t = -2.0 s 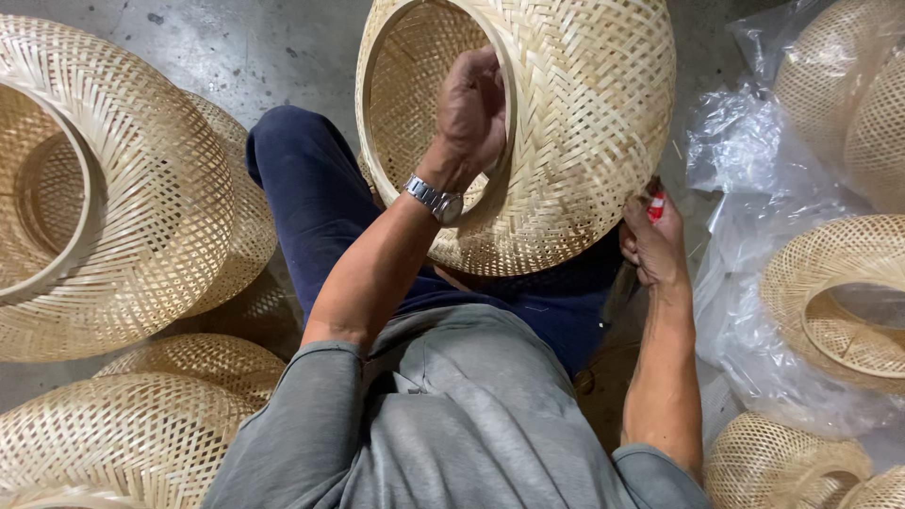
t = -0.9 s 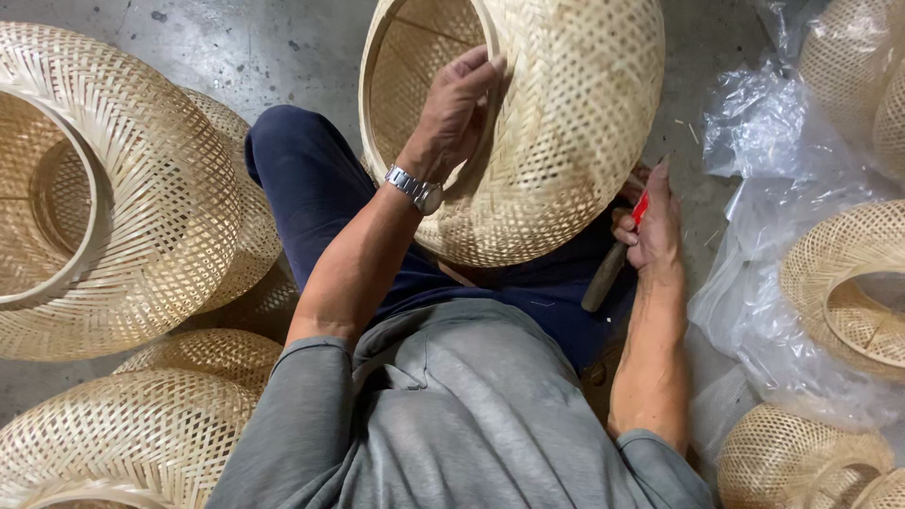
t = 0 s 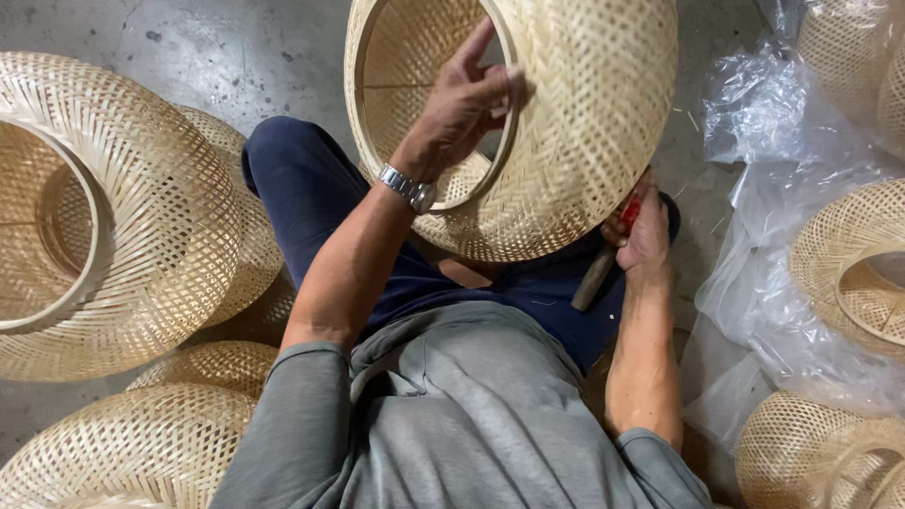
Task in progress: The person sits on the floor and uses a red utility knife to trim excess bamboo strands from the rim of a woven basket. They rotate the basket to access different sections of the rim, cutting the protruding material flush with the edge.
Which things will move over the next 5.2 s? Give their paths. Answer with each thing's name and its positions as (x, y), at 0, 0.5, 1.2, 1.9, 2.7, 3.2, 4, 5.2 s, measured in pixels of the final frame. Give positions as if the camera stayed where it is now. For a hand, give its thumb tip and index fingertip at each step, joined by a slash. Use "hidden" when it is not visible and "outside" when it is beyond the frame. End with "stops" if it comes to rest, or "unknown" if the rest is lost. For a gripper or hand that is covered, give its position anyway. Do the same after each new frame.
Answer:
utility knife with red part and long dark handle: (611, 246) (608, 251) (632, 216) (616, 222) (624, 230) (626, 253) (619, 253) (631, 245)
left hand: (517, 77)/(500, 11) (523, 102)/(517, 25) (521, 151)/(494, 62) (519, 130)/(493, 50) (525, 117)/(516, 56) (502, 67)/(504, 26) (500, 64)/(469, 11) (478, 23)/(490, 39)
right hand: (657, 175)/(622, 181) (657, 189)/(615, 197) (657, 138)/(639, 153) (631, 154)/(622, 156) (656, 156)/(630, 164) (663, 189)/(625, 186) (657, 185)/(615, 178) (674, 180)/(627, 173)

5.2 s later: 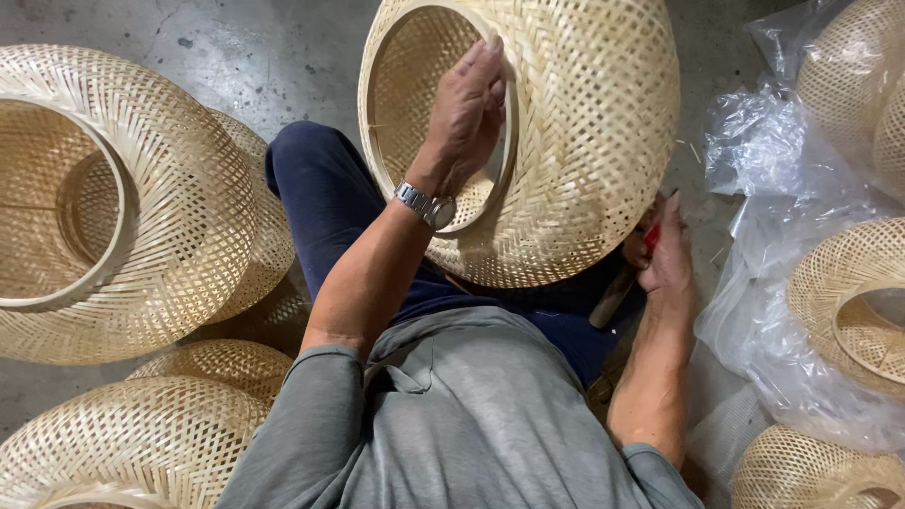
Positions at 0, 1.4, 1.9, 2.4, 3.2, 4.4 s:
utility knife with red part and long dark handle: (636, 260) (623, 267) (630, 239) (616, 260) stops
left hand: (494, 39)/(505, 55) (510, 45)/(507, 71) (508, 77)/(521, 69) (499, 79)/(504, 32) (479, 57)/(514, 56) (472, 20)/(519, 31)
right hand: (681, 197)/(634, 189) (664, 205)/(617, 200) (670, 169)/(638, 184) (642, 197)/(619, 201) (655, 197)/(624, 206) (657, 199)/(623, 194)

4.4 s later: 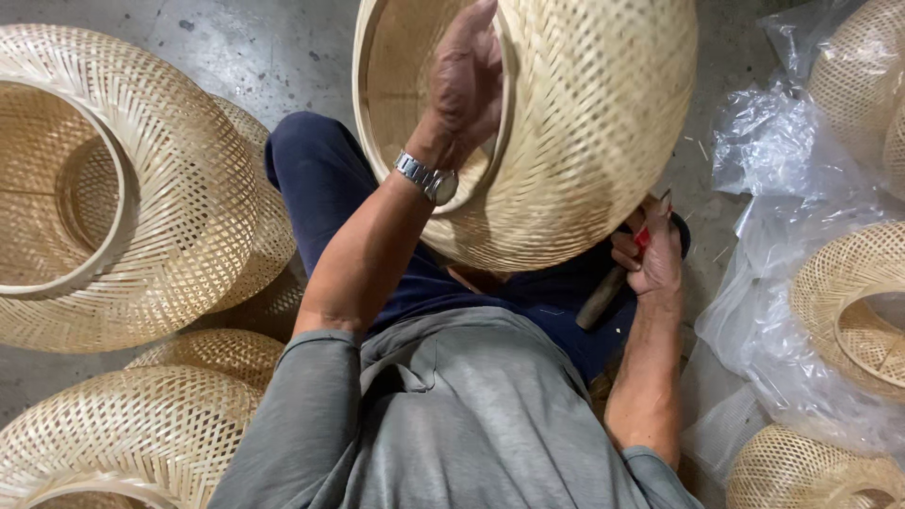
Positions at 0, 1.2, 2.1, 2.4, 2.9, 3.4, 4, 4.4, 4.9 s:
woven bamboo basket: (525, 107) (521, 111) (510, 115) (490, 111) (490, 106) (505, 100) (515, 91) (506, 91) (499, 96)
utility knife with red part and long dark handle: (626, 260) (626, 243) (625, 223) (622, 256) (593, 264) (602, 237) (594, 266) (582, 269) (604, 257)
left hand: (480, 15)/(527, 27) (520, 127)/(508, 61) (487, 91)/(466, 42) (442, 46)/(441, 26) (420, 20)/(425, 20) (482, 38)/(492, 15) outside (481, 19)/outside (458, 20)/outside
right hand: (664, 200)/(630, 194) (657, 178)/(635, 182) (647, 155)/(637, 159) (664, 186)/(625, 188) (615, 210)/(608, 208) (603, 181)/(602, 183) (628, 207)/(585, 206) (600, 217)/(588, 213) (651, 205)/(609, 203)

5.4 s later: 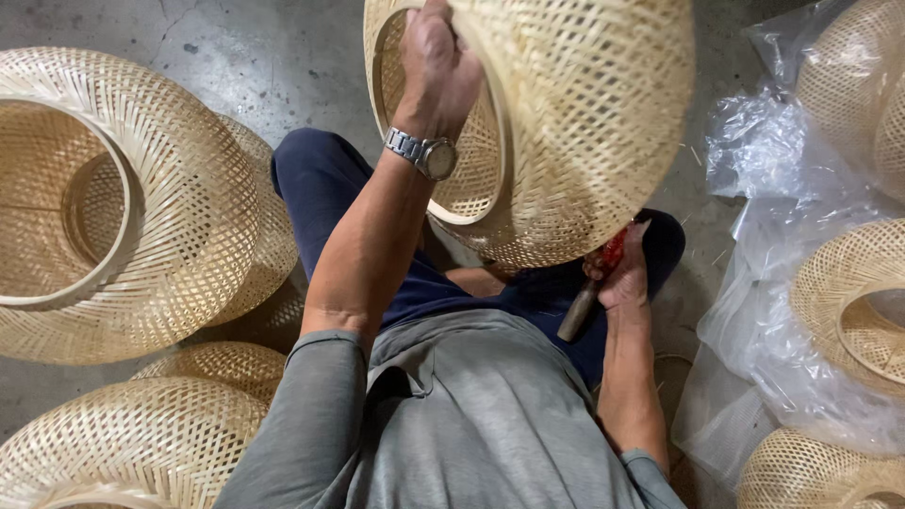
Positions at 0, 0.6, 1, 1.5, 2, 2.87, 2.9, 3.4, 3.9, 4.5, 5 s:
woven bamboo basket: (529, 105) (501, 104) (521, 108) (570, 69) (562, 73) (586, 125) (584, 122) (591, 134) (586, 146) (608, 151) (555, 146)
utility knife with red part and long dark handle: (597, 279) (600, 248) (580, 282) (557, 279) (617, 282) (765, 291) (765, 290) (804, 301) (817, 309) (795, 331) (825, 296)
left hand: (472, 32)/(464, 24) (488, 26)/(494, 30) (472, 16)/(482, 2) outside (356, 80)/(415, 42) (283, 111)/(338, 86) (284, 111)/(338, 89) (265, 34)/(299, 12) (582, 143)/(627, 63) (645, 58)/(661, 2) (612, 92)/(627, 38)
right hand: (644, 224)/(610, 224) (608, 185)/(602, 184) (609, 212)/(590, 232) (593, 204)/(561, 214) (786, 193)/(733, 142) (837, 231)/(799, 202) (833, 228)/(795, 201) (862, 289)/(822, 216) (869, 296)/(823, 243) (876, 277)/(854, 228) (687, 254)/(731, 168)

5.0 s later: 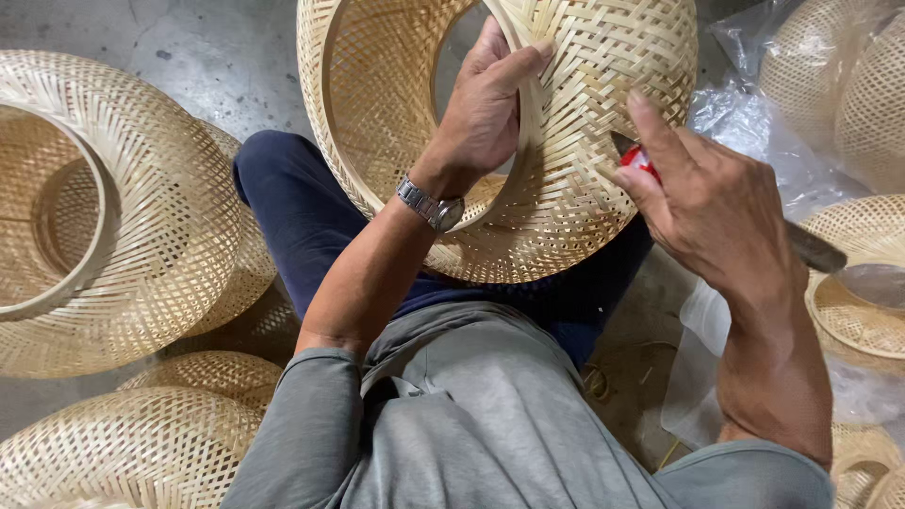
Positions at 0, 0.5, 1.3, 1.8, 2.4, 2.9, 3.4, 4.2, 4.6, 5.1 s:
woven bamboo basket: (498, 102) (495, 114) (498, 119) (510, 122) (513, 124) (512, 123) (525, 122) (536, 131) (503, 104) (497, 126)
utility knife with red part and long dark handle: (721, 198) (716, 180) (717, 186) (742, 196) (742, 187) (759, 175) (781, 116) (724, 222) (738, 171) (675, 169)
left hand: (540, 47)/(549, 2) (539, 68)/(544, 22) (535, 70)/(545, 34) (537, 75)/(545, 31) (544, 83)/(559, 44) (540, 85)/(552, 47) (480, 43)/(568, 51) (498, 65)/(552, 41) (522, 77)/(526, 32) (521, 137)/(522, 93)
right hand: (612, 181)/(635, 96) (593, 174)/(592, 89) (636, 119)/(619, 74) (627, 164)/(641, 88) (594, 180)/(580, 135) (640, 126)/(626, 86) (744, 109)/(787, 70) (555, 227)/(585, 151) (692, 114)/(729, 92) (597, 161)/(598, 134)

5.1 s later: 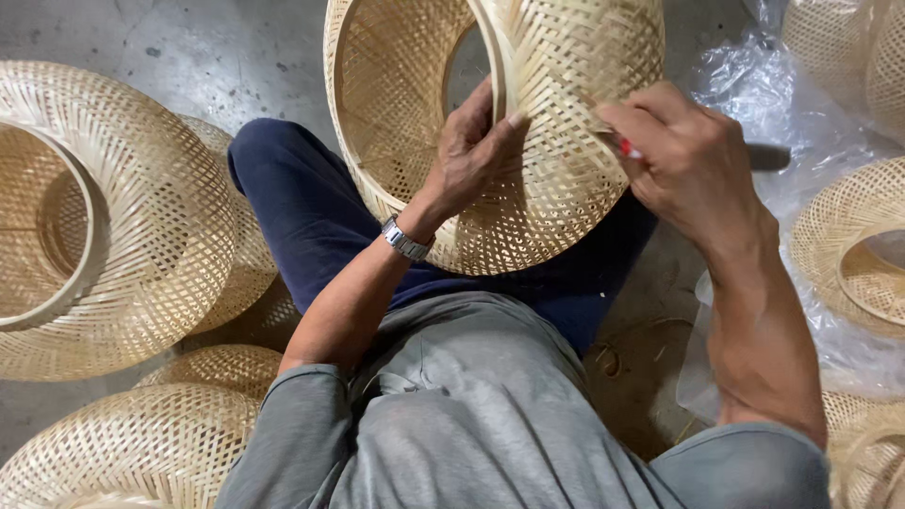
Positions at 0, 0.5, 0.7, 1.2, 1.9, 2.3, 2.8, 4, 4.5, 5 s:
woven bamboo basket: (493, 105) (512, 111) (511, 111) (511, 112) (521, 114) (520, 47) (496, 75) (500, 98) (506, 89) (496, 82)
utility knife with red part and long dark handle: (690, 150) (672, 137) (674, 138) (673, 143) (708, 152) (670, 167) (598, 272) (672, 162) (662, 190) (645, 215)
left hand: (520, 116)/(520, 65) (534, 129)/(542, 81) (532, 128)/(544, 84) (532, 131)/(543, 90) (487, 60)/(501, 107) outside/(468, 5) (457, 6)/(453, 10) (478, 55)/(483, 101) outside/(478, 33) (515, 35)/(531, 20)
right hand: (603, 142)/(604, 112) (568, 158)/(569, 130) (575, 156)/(569, 126) (576, 163)/(572, 134) (670, 113)/(671, 57) (654, 117)/(692, 69) (604, 217)/(581, 216) (629, 134)/(650, 60) (621, 165)/(667, 81) (608, 181)/(629, 135)

